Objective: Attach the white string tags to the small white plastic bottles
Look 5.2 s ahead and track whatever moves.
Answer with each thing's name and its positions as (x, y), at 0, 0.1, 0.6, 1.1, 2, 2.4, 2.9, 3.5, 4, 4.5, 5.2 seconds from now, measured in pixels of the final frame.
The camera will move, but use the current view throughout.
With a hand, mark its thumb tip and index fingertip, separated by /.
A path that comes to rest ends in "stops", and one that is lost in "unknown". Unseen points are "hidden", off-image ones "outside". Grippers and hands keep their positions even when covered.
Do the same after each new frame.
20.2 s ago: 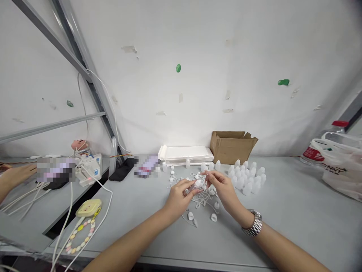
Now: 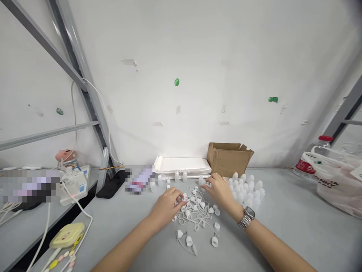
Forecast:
small translucent white plastic bottle: (204, 184) (204, 183) (207, 183) (191, 203) (193, 199) (191, 200) stops
small white nozzle tip: hidden hidden (187, 199) (183, 192) (186, 194) stops
left hand: (185, 200)/(184, 200) (188, 202)/(185, 202) (189, 198)/(187, 200) (184, 189)/(183, 192) (187, 193)/(189, 192) (188, 194)/(191, 193) (184, 191)/(189, 192) (187, 192)/(195, 194) (185, 192)/(190, 192) (186, 191)/(193, 190) (186, 193)/(192, 193)
right hand: (203, 184)/(206, 183) (204, 184)/(206, 184) (205, 182)/(208, 183) (189, 205)/(189, 208) (194, 203)/(195, 203) (196, 206)/(191, 206) (188, 206)/(188, 204) (192, 202)/(194, 214) (190, 206)/(189, 210) (194, 201)/(190, 211) (190, 203)/(189, 215)

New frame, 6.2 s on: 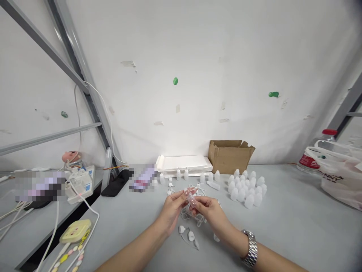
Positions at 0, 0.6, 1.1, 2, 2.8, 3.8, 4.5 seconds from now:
small translucent white plastic bottle: (191, 199) (190, 198) (187, 188) (174, 183) (189, 199) (189, 200) (191, 203)
small white nozzle tip: (188, 193) (186, 189) (183, 185) (171, 179) hidden hidden hidden
white cap with string tag: hidden hidden hidden hidden (197, 190) (197, 198) (197, 198)
left hand: (189, 190)/(195, 190) (185, 185)/(192, 186) (190, 191)/(191, 186) (180, 186)/(179, 181) (195, 203)/(190, 185) (192, 204)/(192, 187) (190, 207)/(196, 192)
right hand: (191, 200)/(188, 205) (194, 199)/(189, 207) (195, 195)/(191, 203) (219, 201)/(217, 200) (200, 190)/(199, 194) (200, 198)/(199, 200) (199, 196)/(205, 207)

